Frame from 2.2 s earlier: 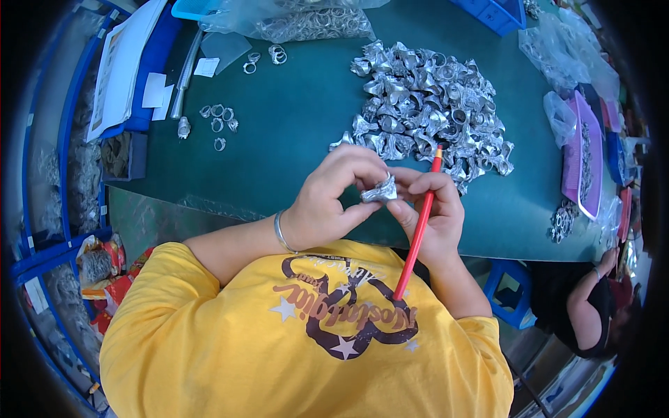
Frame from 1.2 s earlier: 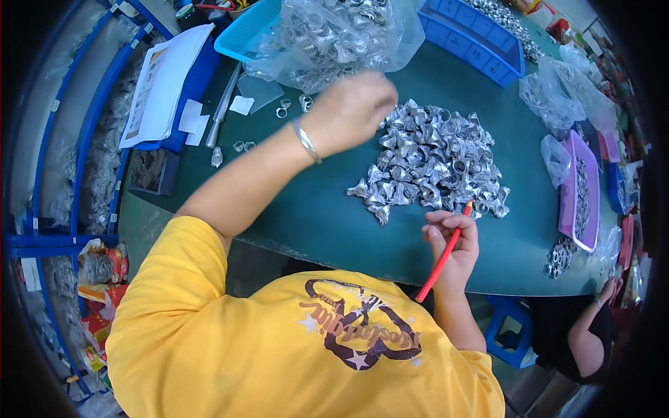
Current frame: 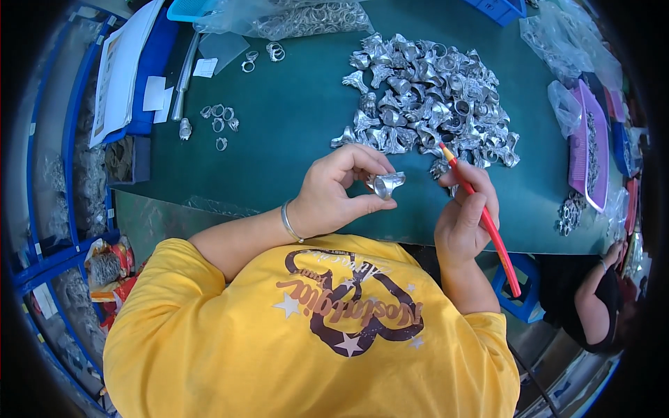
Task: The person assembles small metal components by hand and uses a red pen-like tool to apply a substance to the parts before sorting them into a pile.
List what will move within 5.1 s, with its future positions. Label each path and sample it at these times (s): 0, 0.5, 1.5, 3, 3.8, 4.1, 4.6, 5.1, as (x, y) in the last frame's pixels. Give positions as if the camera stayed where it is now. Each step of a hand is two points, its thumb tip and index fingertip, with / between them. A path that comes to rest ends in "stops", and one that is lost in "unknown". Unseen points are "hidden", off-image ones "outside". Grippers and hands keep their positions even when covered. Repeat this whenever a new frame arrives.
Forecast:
red marking pencil: (483, 214) (474, 249) (442, 228) (437, 214) (464, 231) (466, 241) (472, 236) (477, 225)
chunky silver ring: (355, 80) (355, 80) (355, 80) (371, 105) (380, 175) (382, 181) (382, 187) (386, 171)
left hand: (386, 206)/(381, 175) (384, 209)/(382, 180) (371, 163)/(375, 178) (363, 117)/(357, 107) (378, 191)/(383, 164) (381, 192)/(381, 162) (382, 196)/(382, 166) (380, 181)/(387, 152)
right hand: (470, 188)/(471, 156) (424, 216)/(437, 216) (401, 197)/(423, 192) (411, 180)/(432, 173) (443, 192)/(451, 160) (422, 207)/(433, 207) (418, 198)/(428, 202) (440, 192)/(444, 197)

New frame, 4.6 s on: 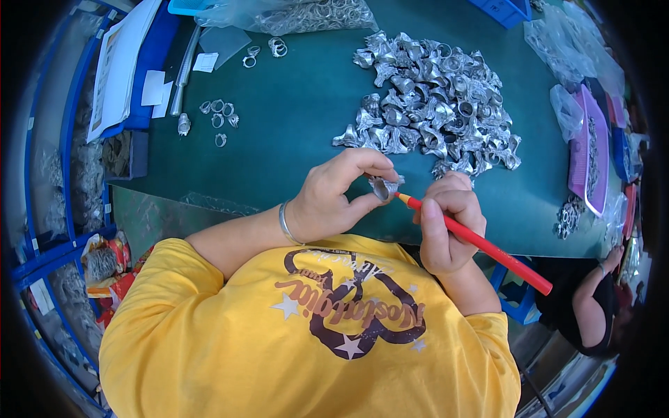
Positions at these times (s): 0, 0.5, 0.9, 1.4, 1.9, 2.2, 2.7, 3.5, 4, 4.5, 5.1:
red marking pencil: (475, 239) (480, 228) (489, 231) (492, 242) (490, 233) (478, 222) (435, 208) (473, 254) (465, 262) (464, 266) (477, 259)
chunky silver ring: (385, 187) (389, 171) (380, 157) hidden hidden hidden hidden hidden hidden hidden hidden
chunky silver ring: hidden hidden hidden hidden (366, 66) (360, 83) (395, 163) (399, 190) (396, 198) (395, 200) (389, 198)
left hand: (384, 196)/(385, 166) (383, 181)/(390, 152) (363, 147)/(385, 155) unknown
right hand: (421, 200)/(431, 204) (443, 195)/(447, 199) (460, 195)/(462, 198) (463, 204)/(463, 207) (459, 196)/(461, 199) (443, 184)/(443, 175) (404, 178)/(425, 159) (442, 227)/(454, 217) (425, 224)/(438, 223) (422, 223)/(435, 224) (438, 225)/(452, 224)

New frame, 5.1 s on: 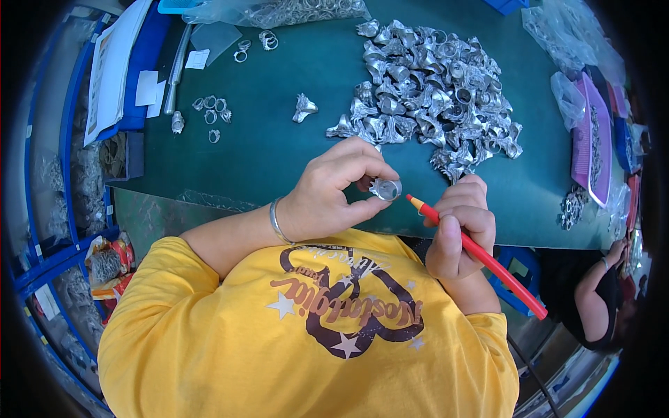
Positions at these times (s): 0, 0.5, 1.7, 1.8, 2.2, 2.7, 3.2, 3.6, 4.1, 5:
red marking pencil: (478, 252) (421, 219) (431, 209) (418, 202) (428, 210) (473, 235) (477, 236) (474, 237) (492, 225) (493, 230)
chunky silver ring: (304, 108) (304, 108) (321, 104) (349, 132) (378, 180) (374, 187) (375, 188) (376, 187) (360, 151) hidden
left hand: (386, 199)/(394, 177) (392, 211)/(393, 165) (338, 117)/(326, 109) (359, 151)/(354, 138) (379, 198)/(382, 169) (378, 206)/(383, 178) (381, 211)/(384, 178) (381, 199)/(381, 171) (343, 131)/(375, 157) (358, 6)/outside
right hand: (436, 216)/(450, 215) (399, 189)/(418, 180) (420, 174)/(433, 166) (402, 173)/(419, 159) (413, 166)/(417, 153) (428, 204)/(432, 202) (429, 198)/(430, 201) (434, 205)/(438, 203) (469, 196)/(463, 192) (465, 199)/(461, 197)

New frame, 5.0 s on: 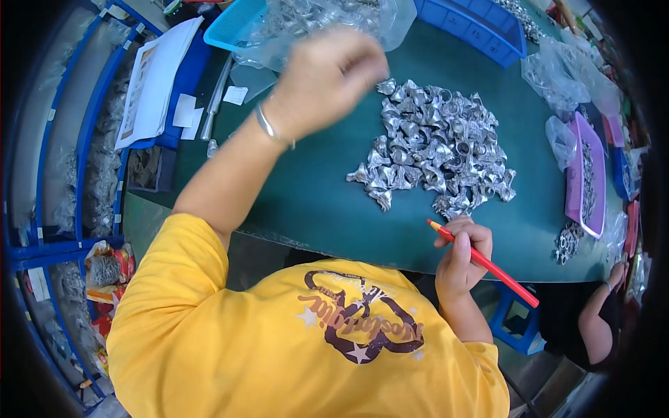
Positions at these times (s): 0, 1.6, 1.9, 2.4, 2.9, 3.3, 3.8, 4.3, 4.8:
red marking pencil: (484, 260) (455, 266) (454, 269) (456, 270) (454, 267) (454, 268) (453, 270) (458, 253) (430, 251)
chunky silver ring: (359, 175) (378, 221) (377, 225) (376, 224) (375, 227) (375, 229) (377, 226) (380, 219) (398, 217)
left hand: (382, 72)/(375, 62) (384, 237)/(394, 211) (384, 241)/(392, 215) (383, 237)/(388, 216) (384, 239)/(389, 217) (383, 240)/(387, 219) (383, 238)/(388, 218) (384, 230)/(393, 177) (387, 243)/(399, 202)
right hand: (460, 235)/(457, 234) (414, 234)/(420, 232) (411, 236)/(416, 237) (415, 238)/(421, 236) (414, 236)/(420, 235) (412, 237)/(417, 236) (411, 240)/(417, 239) (423, 218)/(425, 208) (409, 224)/(431, 222)

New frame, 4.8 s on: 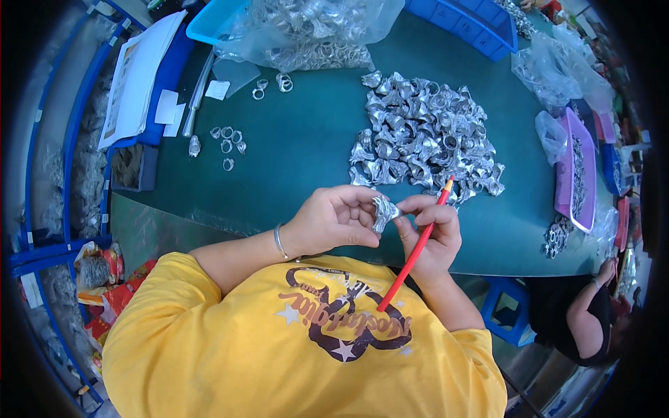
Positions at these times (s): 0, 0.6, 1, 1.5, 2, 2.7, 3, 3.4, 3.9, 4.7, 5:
red marking pencil: (417, 248) (439, 253) (433, 248) (431, 245) (421, 245) (452, 262) (446, 265) (447, 244) (431, 242) (436, 241) (448, 243)
chunky silver ring: hidden hidden hidden (380, 106) (384, 204) (379, 207) (377, 212) (376, 210) (384, 211) (394, 211) outside
left hand: (373, 240)/(385, 198) outside (380, 125)/(368, 115) (378, 112)/(370, 107) (385, 216)/(390, 192) (380, 223)/(385, 198) (376, 225)/(382, 201) (376, 225)/(378, 190) (380, 223)/(380, 191) (381, 208)/(376, 195) outside
right hand: (395, 220)/(418, 219) (430, 216)/(444, 217) (419, 213)/(431, 210) (416, 211)/(429, 207) (408, 210)/(414, 198) (420, 229)/(419, 215) (407, 230)/(408, 229) (425, 205)/(423, 196) (399, 216)/(401, 199) (406, 208)/(419, 201) (422, 207)/(435, 204)

